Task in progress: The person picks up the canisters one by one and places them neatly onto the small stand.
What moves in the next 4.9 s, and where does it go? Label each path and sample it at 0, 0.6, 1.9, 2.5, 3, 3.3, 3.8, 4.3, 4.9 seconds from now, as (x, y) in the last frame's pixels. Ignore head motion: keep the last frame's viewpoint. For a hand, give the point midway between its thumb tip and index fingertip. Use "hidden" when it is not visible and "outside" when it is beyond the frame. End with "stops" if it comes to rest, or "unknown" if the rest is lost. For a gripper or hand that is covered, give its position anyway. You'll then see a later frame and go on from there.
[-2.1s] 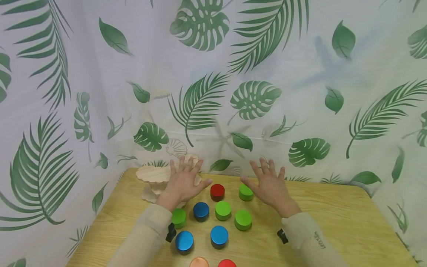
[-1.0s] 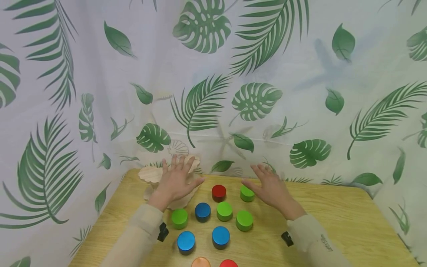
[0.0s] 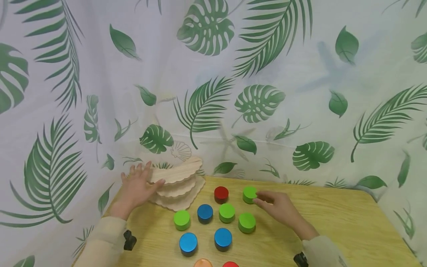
green round canister: (247, 222) (247, 222) (247, 222) (247, 222) (248, 218) (244, 211) (227, 200) (210, 186) (189, 174)
left hand: (168, 167) (161, 171) stops
right hand: (258, 191) (258, 203) (252, 212) (250, 213) (251, 210) (247, 203) (232, 193) (215, 182) (196, 171)

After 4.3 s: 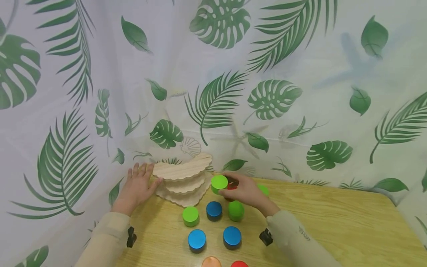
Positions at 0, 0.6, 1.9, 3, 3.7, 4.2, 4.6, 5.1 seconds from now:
green round canister: (220, 184) (198, 170) (171, 163) (161, 163) stops
right hand: (225, 180) (206, 168) (179, 162) (171, 162) (187, 157) (209, 163) (224, 171) (242, 185)

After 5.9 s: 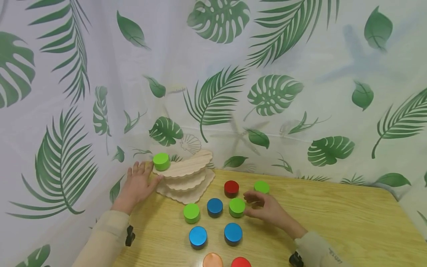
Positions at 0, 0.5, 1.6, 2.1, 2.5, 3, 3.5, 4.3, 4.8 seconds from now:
green round canister: (237, 208) (237, 208) (237, 207) (236, 206) (232, 196) (224, 187) (215, 175) (195, 167) (183, 164)
right hand: (248, 197) (247, 199) (242, 200) (241, 199) (238, 191) (230, 181) (222, 171) (202, 164) (192, 162)

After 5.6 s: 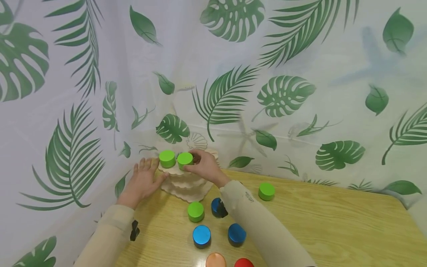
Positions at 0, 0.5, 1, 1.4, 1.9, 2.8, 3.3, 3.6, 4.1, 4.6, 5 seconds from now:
right hand: (194, 158) (193, 158) (192, 158) (197, 156) (217, 162) (244, 176) (244, 180) (243, 182) stops

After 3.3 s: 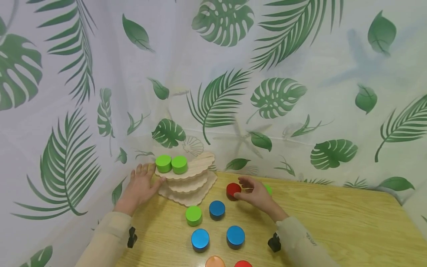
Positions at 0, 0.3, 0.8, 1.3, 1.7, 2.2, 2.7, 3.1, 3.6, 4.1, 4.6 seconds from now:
red round canister: (234, 191) (234, 191) (234, 191) (234, 191) (234, 191) (232, 187) (225, 178) (217, 172) (205, 166) (200, 163) (197, 162)
right hand: (241, 181) (240, 183) (239, 185) (239, 186) (239, 185) (237, 181) (230, 173) (222, 169) (212, 163) (208, 161) (205, 159)

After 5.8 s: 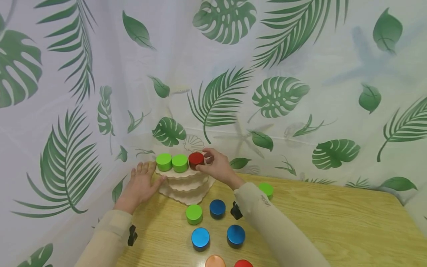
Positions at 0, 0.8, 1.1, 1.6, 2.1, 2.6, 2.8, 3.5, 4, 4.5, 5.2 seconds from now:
blue round canister: (236, 236) (236, 236) (236, 236) (236, 236) (236, 236) (236, 236) (236, 236) (237, 236) (237, 236) (237, 235) (233, 216)
right hand: (208, 157) (224, 169) (230, 176) (240, 192) (244, 205) (243, 216) (243, 219) (241, 224) (241, 224) (241, 224) (237, 207)

